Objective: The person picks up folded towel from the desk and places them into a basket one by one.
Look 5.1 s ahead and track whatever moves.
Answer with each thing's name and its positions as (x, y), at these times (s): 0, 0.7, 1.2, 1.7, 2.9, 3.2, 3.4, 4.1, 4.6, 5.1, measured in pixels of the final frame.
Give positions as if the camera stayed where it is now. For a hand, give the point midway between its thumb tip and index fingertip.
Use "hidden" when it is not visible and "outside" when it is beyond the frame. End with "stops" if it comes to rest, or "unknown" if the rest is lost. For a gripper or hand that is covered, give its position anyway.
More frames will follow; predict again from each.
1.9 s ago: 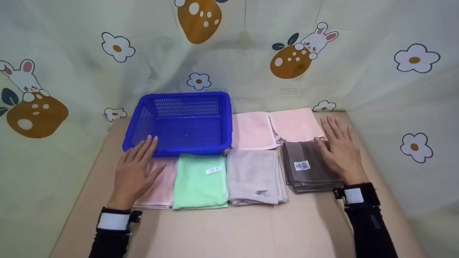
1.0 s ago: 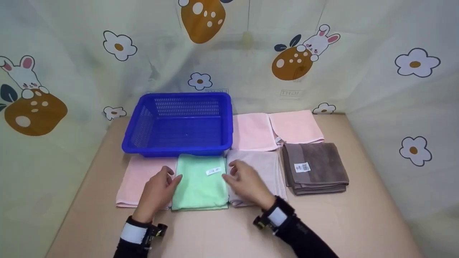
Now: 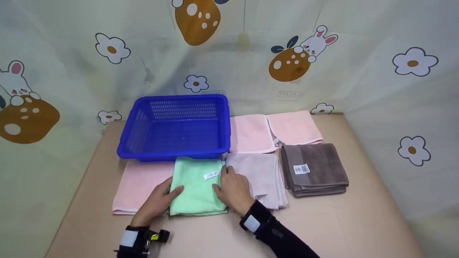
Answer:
green folded towel: (199, 186) (199, 188) (198, 190) (199, 189) (192, 118) (195, 126) (195, 128) (195, 134) stops
left hand: (180, 183) (181, 187) (183, 187) (184, 185) (166, 115) (174, 127) (175, 129) (176, 137) (175, 144) (175, 147)
right hand: (216, 178) (216, 180) (215, 188) (216, 185) (210, 119) (209, 120) (209, 121) (208, 131) (210, 133) (210, 136)

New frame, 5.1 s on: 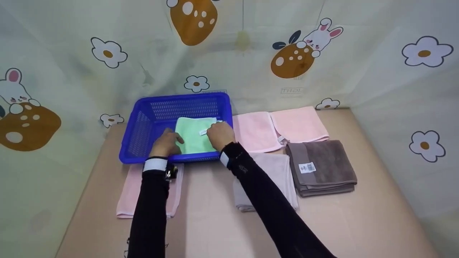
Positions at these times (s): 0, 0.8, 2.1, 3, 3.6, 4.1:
pink folded towel: (169, 190) (169, 190) (169, 190) (169, 190) (151, 194) (156, 195)
left hand: (178, 150) (178, 150) (178, 149) (168, 152) (128, 187) (136, 192)
right hand: (213, 138) (215, 141) (215, 141) (195, 148) (175, 188) (177, 193)

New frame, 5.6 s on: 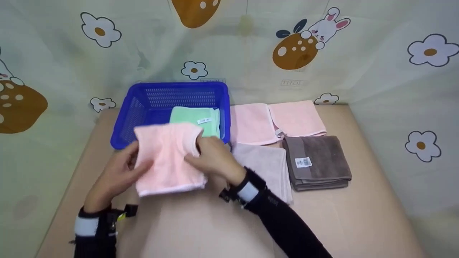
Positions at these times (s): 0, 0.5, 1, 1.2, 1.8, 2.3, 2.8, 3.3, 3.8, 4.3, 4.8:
pink folded towel: (169, 158) (182, 114) (190, 113) (191, 112) (193, 121) stops
left hand: (151, 157) (152, 113) (168, 115) (170, 116) (172, 126) (172, 130) (171, 129) (171, 130) (171, 129) (172, 128) (173, 118)
right hand: (188, 157) (200, 112) (208, 109) (207, 107) (207, 122) (208, 127) (207, 127) (208, 131) (208, 131) (208, 129) (202, 121)

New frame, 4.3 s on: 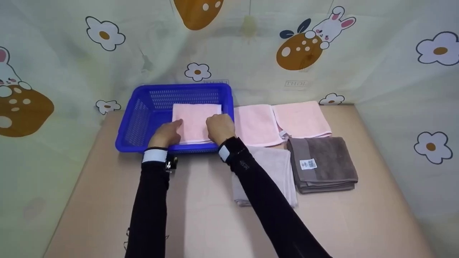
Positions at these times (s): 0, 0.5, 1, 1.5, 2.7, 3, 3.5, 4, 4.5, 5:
light grey folded towel: (270, 173) (270, 173) (270, 173) (270, 173) (252, 179) (252, 179) (252, 179) (259, 179) (242, 145) (210, 114)
left hand: (176, 129) (177, 120) (200, 128) (224, 174) (228, 182) (229, 180) (230, 179) (235, 180) (216, 146) (184, 114)
right hand: (212, 130) (206, 122) (216, 122) (274, 157) (262, 170) (262, 171) (262, 171) (268, 167) (256, 135) (227, 109)

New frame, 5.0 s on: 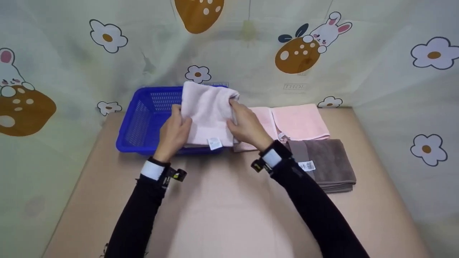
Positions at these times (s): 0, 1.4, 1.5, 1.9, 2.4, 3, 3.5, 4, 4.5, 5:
light grey folded towel: (209, 115) (196, 120) stops
left hand: (184, 116) (176, 126) (176, 127) (176, 128) (176, 128) (179, 125) (201, 124) (219, 180) (220, 185) (220, 185)
right hand: (226, 111) (210, 124) (209, 125) (211, 127) (211, 128) (209, 127) (208, 134) (253, 170) (263, 167) (333, 144)

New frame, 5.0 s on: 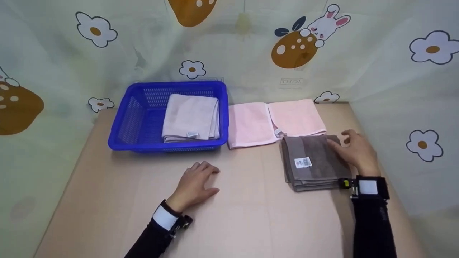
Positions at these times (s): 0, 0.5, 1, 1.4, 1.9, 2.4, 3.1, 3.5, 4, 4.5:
dark brown folded towel: (316, 163) (309, 166) (252, 173) (238, 177) (239, 177) (239, 179) (236, 168) (224, 144) (201, 110) (193, 105)
left hand: (216, 183) (216, 182) (217, 175) (212, 169) (216, 166) (216, 170) (206, 159) (192, 140) (167, 109) (168, 105)
right hand: (330, 140) (315, 152) (265, 157) (252, 164) (253, 164) (253, 165) (252, 155) (243, 134) (220, 101) (212, 99)

